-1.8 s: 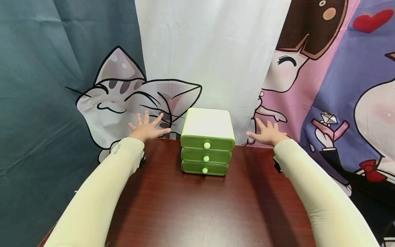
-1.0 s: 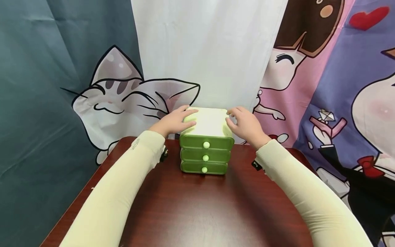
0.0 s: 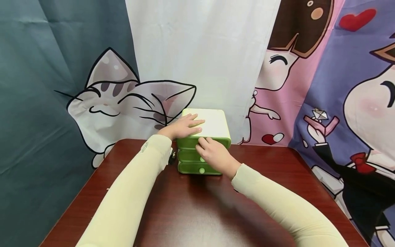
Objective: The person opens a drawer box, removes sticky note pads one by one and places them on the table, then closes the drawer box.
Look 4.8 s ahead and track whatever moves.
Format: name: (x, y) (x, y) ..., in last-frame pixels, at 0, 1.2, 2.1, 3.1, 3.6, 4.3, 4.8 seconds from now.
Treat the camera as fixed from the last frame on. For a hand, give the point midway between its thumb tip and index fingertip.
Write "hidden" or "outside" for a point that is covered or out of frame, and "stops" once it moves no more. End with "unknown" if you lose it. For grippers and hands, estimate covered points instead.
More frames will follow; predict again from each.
green plastic drawer with round knob: (197, 143) (204, 151) (206, 159) (206, 164) stops
right hand: (200, 149) (200, 159) (202, 170) (201, 170) (210, 160) (213, 158) (212, 156)

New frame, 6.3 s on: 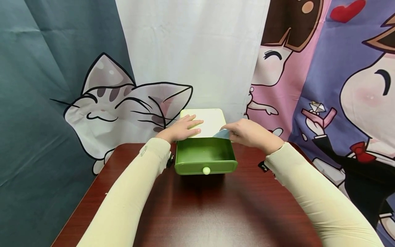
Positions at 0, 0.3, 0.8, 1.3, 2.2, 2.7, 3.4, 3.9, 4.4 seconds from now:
light blue sticky note pad: (223, 134) (232, 128) (240, 129) (239, 137) (237, 150) (238, 157) stops
right hand: (228, 133) (236, 129) (245, 130) (243, 138) (240, 153) (239, 158) (239, 166) stops

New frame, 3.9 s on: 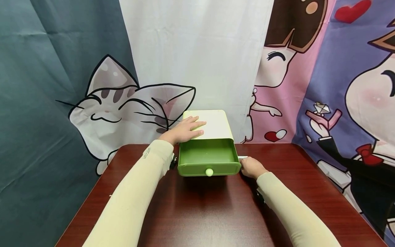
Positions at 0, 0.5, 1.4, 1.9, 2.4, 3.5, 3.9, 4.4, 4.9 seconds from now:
green plastic drawer with round knob: (209, 165) (209, 165) (209, 165) (209, 165) (209, 165) (208, 163) (208, 158) (207, 151) (206, 145)
right hand: (242, 168) (241, 168) (234, 153) (233, 134) (213, 146) (204, 180) (204, 174) (204, 165) (203, 157)

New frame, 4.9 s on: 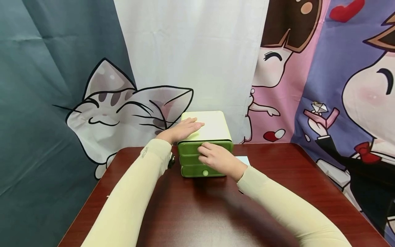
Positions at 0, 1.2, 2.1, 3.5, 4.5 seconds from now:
green plastic drawer with round knob: (197, 161) (197, 161) (202, 160) (203, 161) (206, 166)
left hand: (202, 124) (204, 128) (204, 132) stops
right hand: (202, 159) (202, 154) (203, 170) (202, 170) (203, 179)

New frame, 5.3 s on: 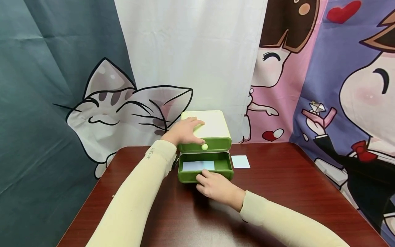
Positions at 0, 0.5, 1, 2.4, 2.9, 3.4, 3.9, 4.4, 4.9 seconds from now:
pale lavender sticky note pad: (192, 166) (192, 166) (192, 166) (193, 168) (194, 166) (200, 162) (215, 155) (244, 150) (261, 155)
right hand: (202, 186) (204, 189) (200, 189) (201, 171) (201, 166) (207, 162) (223, 156) (251, 151) (267, 156)

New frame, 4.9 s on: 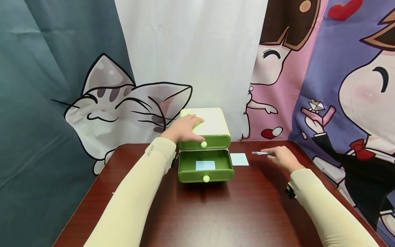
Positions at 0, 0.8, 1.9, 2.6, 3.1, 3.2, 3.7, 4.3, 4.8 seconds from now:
pale lavender sticky note pad: (260, 153) (262, 165) (259, 159) stops
right hand: (265, 154) (265, 169) (261, 164) (259, 154) (235, 148) (229, 151) (209, 168) stops

